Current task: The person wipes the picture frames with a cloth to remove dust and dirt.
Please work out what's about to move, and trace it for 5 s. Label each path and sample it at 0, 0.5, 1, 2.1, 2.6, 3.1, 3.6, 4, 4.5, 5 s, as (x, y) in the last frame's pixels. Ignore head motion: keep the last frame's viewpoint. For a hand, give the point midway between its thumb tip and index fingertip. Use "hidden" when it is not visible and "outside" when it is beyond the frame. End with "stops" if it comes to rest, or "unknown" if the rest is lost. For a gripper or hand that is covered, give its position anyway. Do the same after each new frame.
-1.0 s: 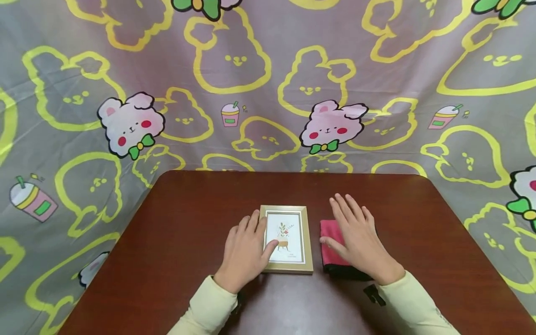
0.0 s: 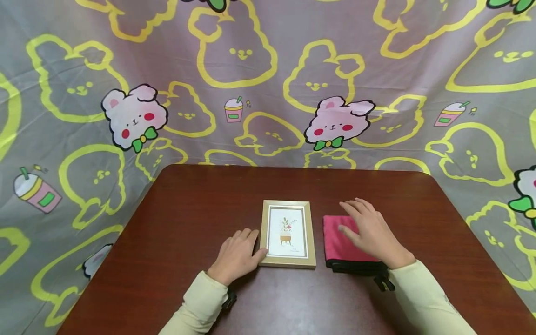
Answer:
pink cloth with black trim: (352, 244) (352, 244) (352, 244) (354, 242) (356, 236) (351, 181) (295, 189) (297, 202) (277, 199) (299, 202)
right hand: (340, 216) (343, 226) (342, 229) (347, 224) (354, 224) (355, 174) (301, 187) (292, 206) (270, 207) (292, 207)

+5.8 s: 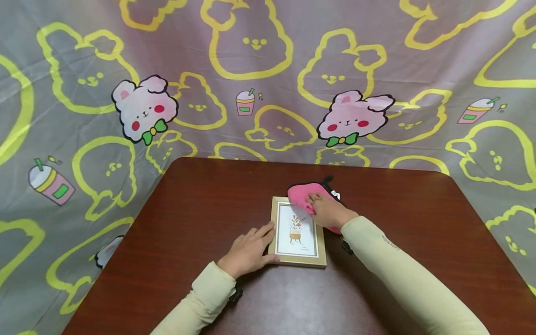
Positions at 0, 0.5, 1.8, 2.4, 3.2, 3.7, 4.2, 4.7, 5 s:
pink cloth with black trim: (316, 202) (297, 199) (318, 203) (297, 200) (302, 199) (327, 202) (301, 199) (323, 202) (295, 198)
right hand: (306, 205) (289, 205) (310, 204) (291, 206) (295, 206) (319, 206) (295, 205) (313, 205) (287, 205)

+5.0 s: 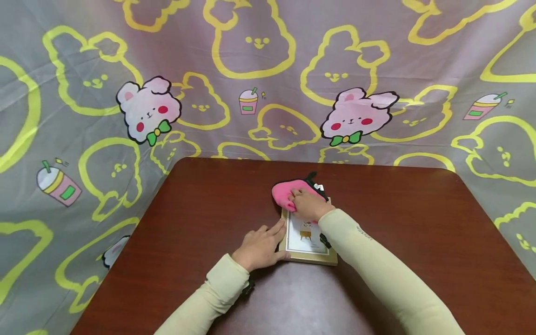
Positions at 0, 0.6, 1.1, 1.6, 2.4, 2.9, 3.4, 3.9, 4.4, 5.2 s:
pink cloth with black trim: (298, 197) (333, 201) (336, 197) (343, 204) (343, 238) (339, 211) (343, 245) (339, 217) (343, 238) (344, 246)
right hand: (291, 204) (328, 203) (336, 202) (348, 210) (336, 245) (329, 214) (333, 253) (328, 224) (332, 244) (333, 250)

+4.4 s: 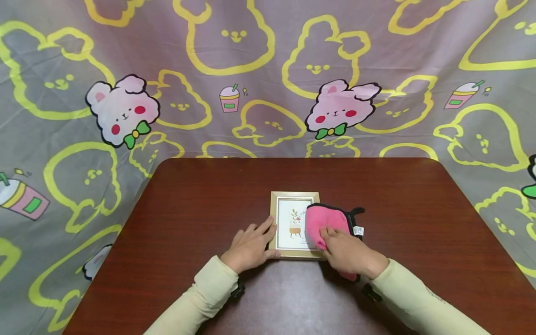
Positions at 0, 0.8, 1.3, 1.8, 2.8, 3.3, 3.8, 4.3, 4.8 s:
pink cloth with black trim: (332, 234) (332, 241) (327, 213) (331, 232) (327, 211) (325, 204) (326, 203) (326, 204) (290, 207)
right hand: (321, 240) (322, 246) (316, 219) (319, 235) (317, 215) (315, 205) (316, 203) (316, 203) (280, 212)

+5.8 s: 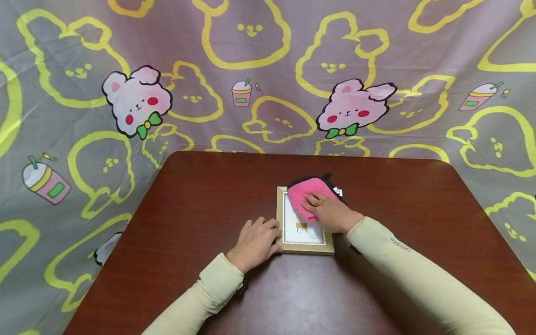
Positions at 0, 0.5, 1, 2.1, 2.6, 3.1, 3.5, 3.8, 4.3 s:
pink cloth with black trim: (314, 201) (295, 202) (316, 198) (307, 201) (303, 201) (322, 195) (292, 199) (320, 198) (302, 200)
right hand: (308, 211) (290, 215) (306, 212) (306, 211) (299, 211) (315, 205) (288, 211) (314, 209) (295, 212)

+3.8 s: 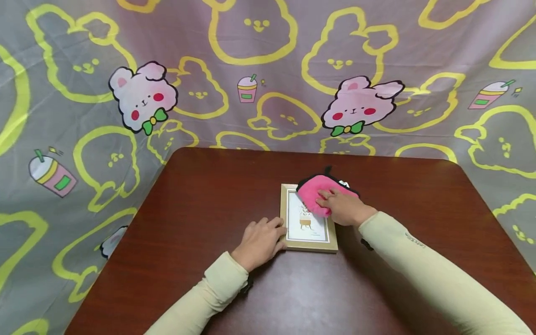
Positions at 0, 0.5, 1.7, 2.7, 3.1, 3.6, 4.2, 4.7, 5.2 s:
pink cloth with black trim: (325, 195) (307, 198) (335, 195) (337, 205) (324, 228) (333, 231) (319, 231) (312, 232) (321, 234)
left hand: (287, 240) (290, 237) (289, 219) (287, 194) stops
right hand: (318, 206) (300, 209) (334, 204) (336, 215) (316, 240) (323, 242) (311, 243) (300, 240) (308, 242)

